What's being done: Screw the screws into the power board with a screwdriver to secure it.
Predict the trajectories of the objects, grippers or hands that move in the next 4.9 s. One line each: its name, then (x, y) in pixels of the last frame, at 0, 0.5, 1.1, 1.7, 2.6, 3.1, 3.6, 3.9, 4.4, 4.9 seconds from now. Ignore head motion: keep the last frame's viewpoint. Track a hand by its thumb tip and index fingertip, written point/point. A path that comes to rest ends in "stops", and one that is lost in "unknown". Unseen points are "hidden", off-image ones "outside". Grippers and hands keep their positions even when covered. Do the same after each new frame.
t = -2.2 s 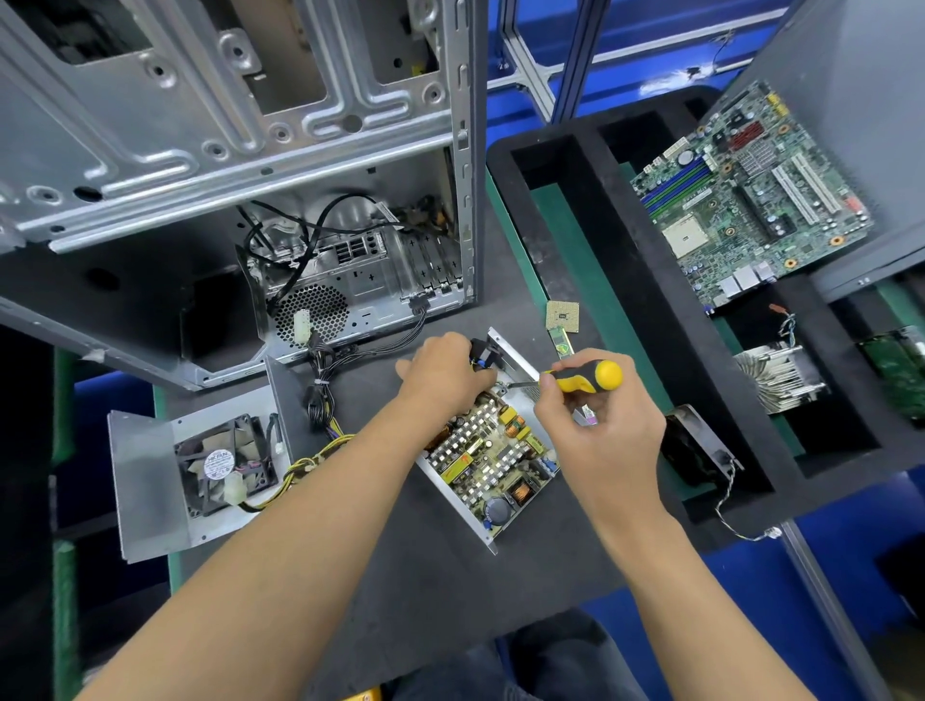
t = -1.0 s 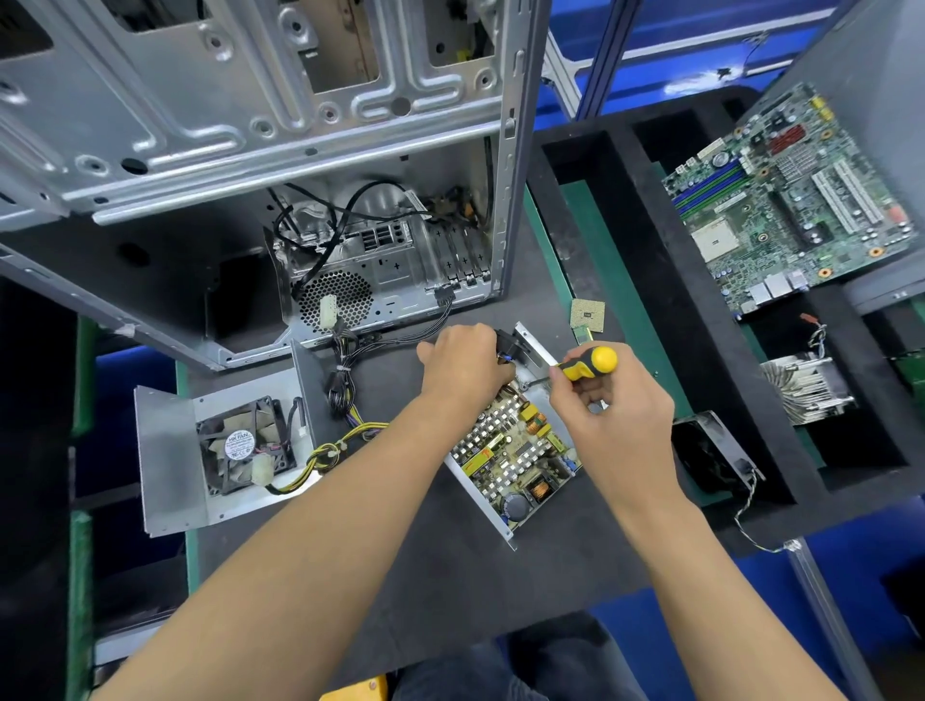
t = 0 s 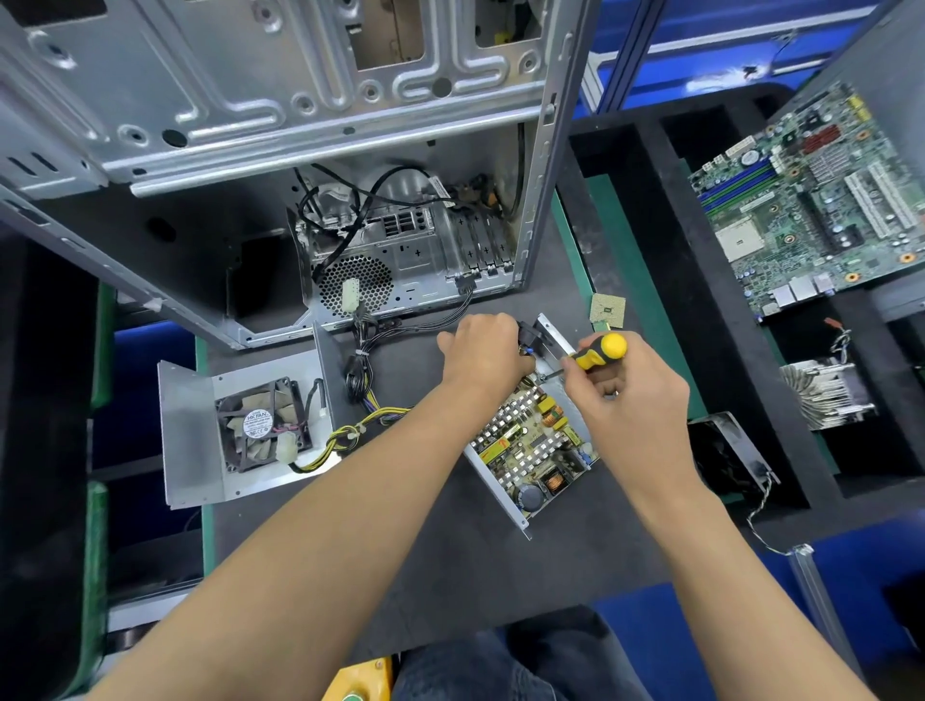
yellow and black screwdriver: (590, 357) (585, 351) (581, 344) (574, 339) (575, 344) (569, 353) (606, 356) (652, 346) (662, 341) (654, 345)
left hand: (525, 354)/(509, 349) (525, 355)/(509, 352) (526, 358)/(510, 353) (529, 356)/(508, 351) (529, 359)/(511, 350) (529, 361)/(511, 353) (537, 362)/(510, 358) (516, 302)/(508, 329) (521, 325)/(542, 341) (530, 354)/(546, 341)
right hand: (566, 362)/(583, 363) (561, 356)/(579, 357) (554, 352)/(576, 347) (553, 344)/(577, 331) (553, 346)/(575, 337) (563, 341)/(574, 337) (614, 343)/(623, 343) (679, 328)/(682, 337) (698, 316)/(697, 325) (688, 318)/(690, 332)

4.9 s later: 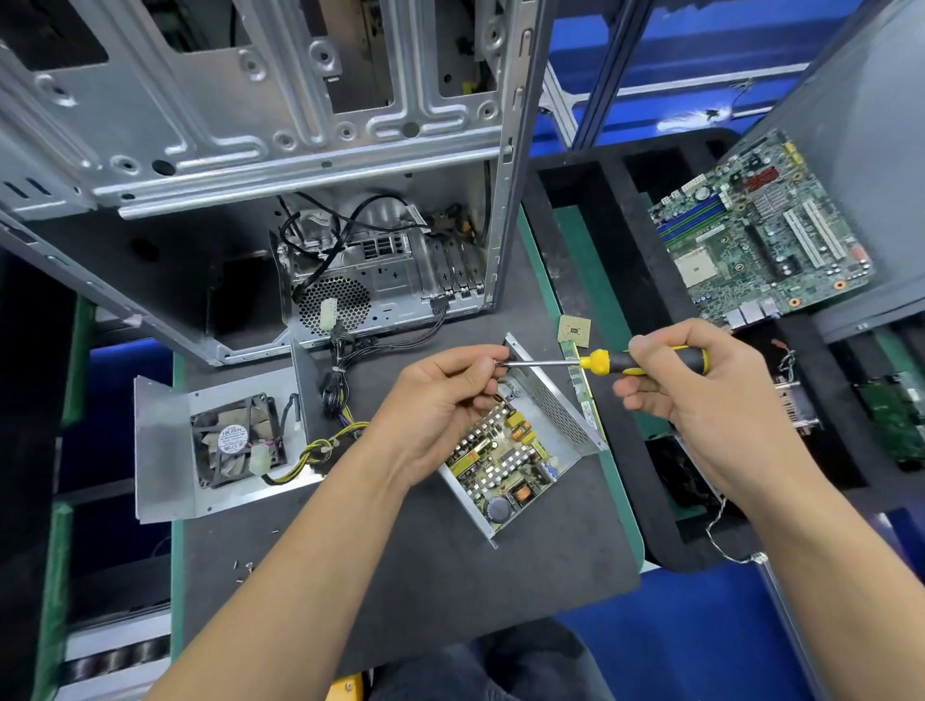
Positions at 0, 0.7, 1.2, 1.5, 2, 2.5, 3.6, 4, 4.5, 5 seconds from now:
yellow and black screwdriver: (607, 361) (598, 358) (595, 360) (606, 352) (597, 353) (623, 349) (605, 353) stops
left hand: (496, 370)/(510, 357) (497, 379)/(504, 358) (500, 385)/(504, 367) (509, 383)/(511, 366) (501, 372)/(506, 359) (515, 374)/(482, 368) (510, 373)/(483, 369) (510, 382)/(488, 382) (527, 379)/(496, 387) (515, 380)/(485, 381)
right hand: (637, 337)/(637, 350) (623, 329)/(634, 346) (607, 342)/(626, 342) (620, 318)/(646, 331) (602, 337)/(611, 344) (638, 329)/(637, 344) (613, 340)/(625, 344) (611, 341)/(631, 342) stops

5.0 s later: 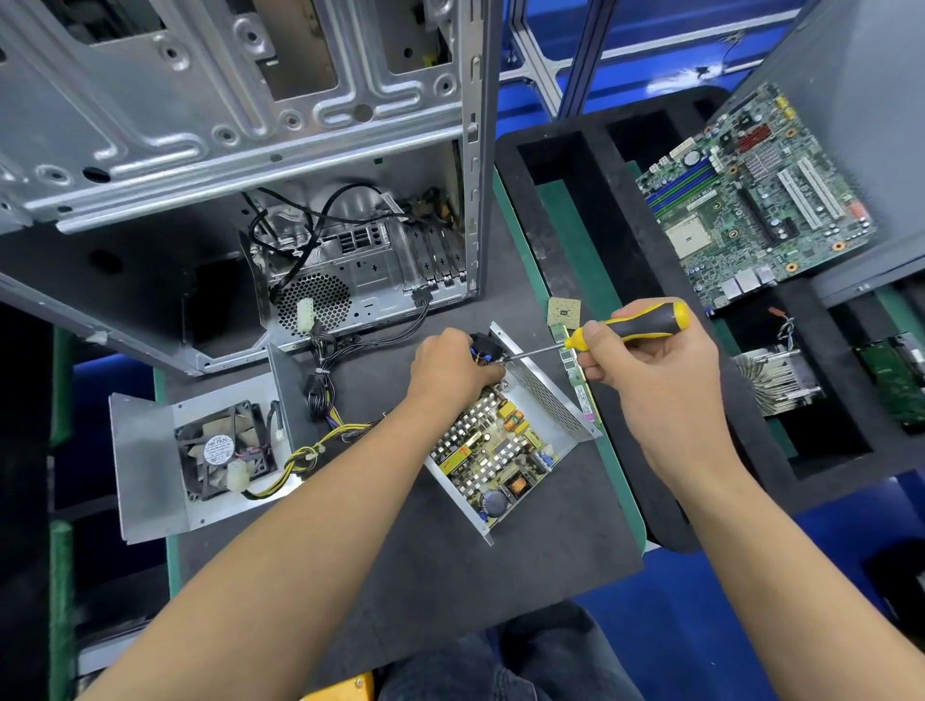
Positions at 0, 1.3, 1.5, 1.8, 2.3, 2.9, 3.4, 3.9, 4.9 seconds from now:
yellow and black screwdriver: (585, 338) (570, 350) (563, 356) (547, 356) (537, 355) (531, 354) (530, 355) (525, 353) (517, 371)
right hand: (591, 324)/(616, 321) (555, 353)/(579, 340) (542, 361)/(567, 346) (526, 366)/(546, 354) (516, 364)/(538, 354) (513, 365)/(531, 354) (512, 366)/(532, 353) (506, 366)/(529, 341) (535, 359)/(534, 346)

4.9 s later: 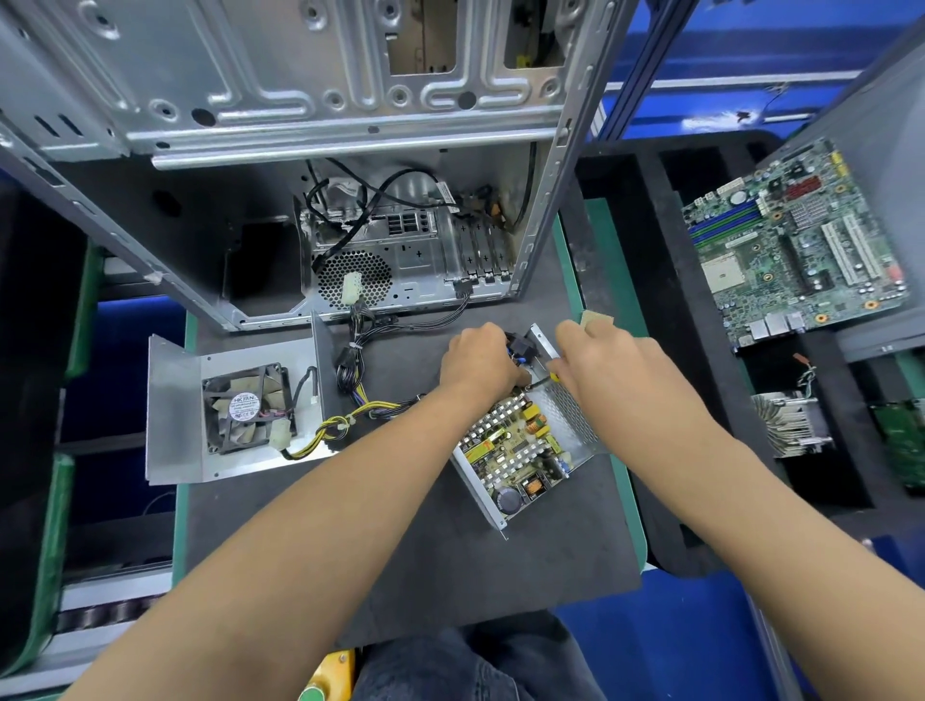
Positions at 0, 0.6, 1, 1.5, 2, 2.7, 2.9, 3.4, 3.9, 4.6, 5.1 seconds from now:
right hand: (573, 366)/(577, 353) (543, 370)/(582, 368) (612, 398)/(571, 392) (578, 374)/(557, 361) (579, 371)/(565, 357) (584, 357)/(563, 349) (562, 362)/(560, 344) (560, 349)/(561, 341) (586, 360)/(557, 342) (586, 359)/(559, 353) (544, 350)/(570, 350)

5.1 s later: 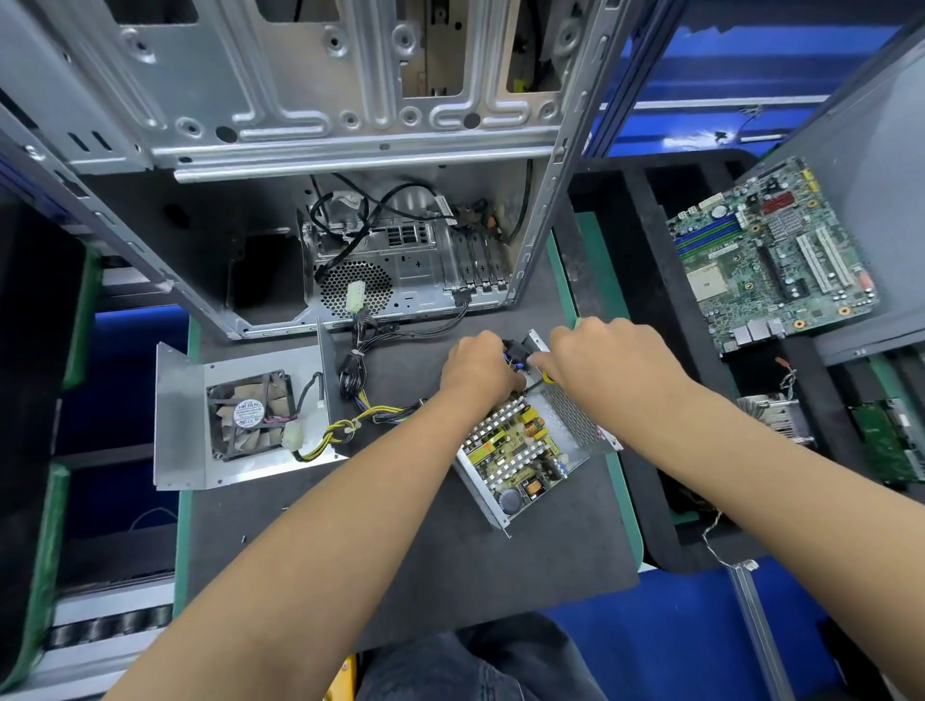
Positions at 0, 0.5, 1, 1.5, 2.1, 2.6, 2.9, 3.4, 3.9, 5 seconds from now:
yellow and black screwdriver: (548, 377) (547, 375) (541, 381) (543, 383) (613, 336) (591, 335) (579, 350) (565, 359) (567, 355) (577, 336)
left hand: (521, 379)/(500, 373) (522, 381)/(500, 374) (522, 380)/(500, 373) (529, 380)/(499, 370) (476, 338)/(489, 339) (469, 353)/(487, 338) (455, 333)/(472, 338) (455, 324)/(472, 337) (462, 330)/(477, 343) (456, 324)/(480, 341)
right hand: (541, 354)/(567, 354) (564, 368)/(545, 349) (566, 368)/(555, 351) (559, 373)/(565, 373) (628, 343)/(622, 349) (615, 340)/(598, 336) (595, 356)/(591, 353) (577, 359)/(573, 362) (577, 349)/(572, 362) (602, 319)/(593, 325)

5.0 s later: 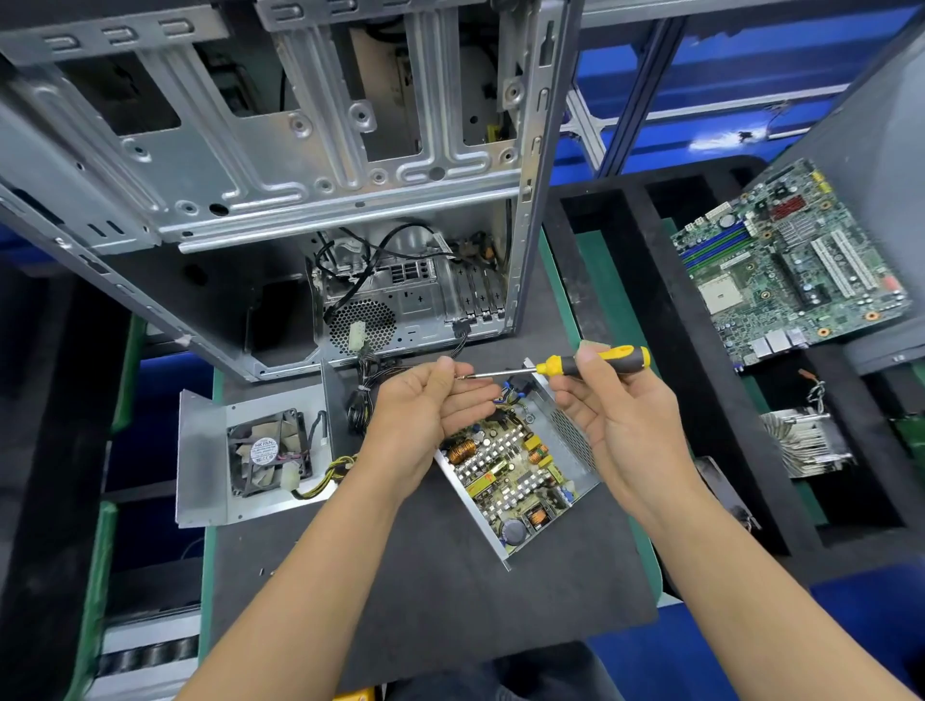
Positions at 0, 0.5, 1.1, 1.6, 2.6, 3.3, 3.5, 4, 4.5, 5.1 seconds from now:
yellow and black screwdriver: (561, 366) (595, 376) (618, 389) (638, 411) (749, 458) (731, 458) (730, 457) (732, 462) (718, 468) (707, 470)
left hand: (447, 358)/(473, 373) (473, 378)/(488, 384) (511, 409)/(517, 407) (532, 435)/(542, 433) (563, 496)/(548, 464) (556, 502)/(577, 430) (551, 500)/(592, 416) (566, 499)/(577, 446) (555, 533)/(542, 488) (544, 529)/(532, 492)
right hand: (583, 348)/(577, 353) (619, 357)/(611, 367) (630, 374)/(632, 376) (644, 405)/(648, 402) (761, 450)/(750, 444) (741, 448)/(739, 449) (736, 446)/(737, 446) (740, 455)/(743, 450) (723, 460)/(735, 455) (711, 463)/(721, 459)

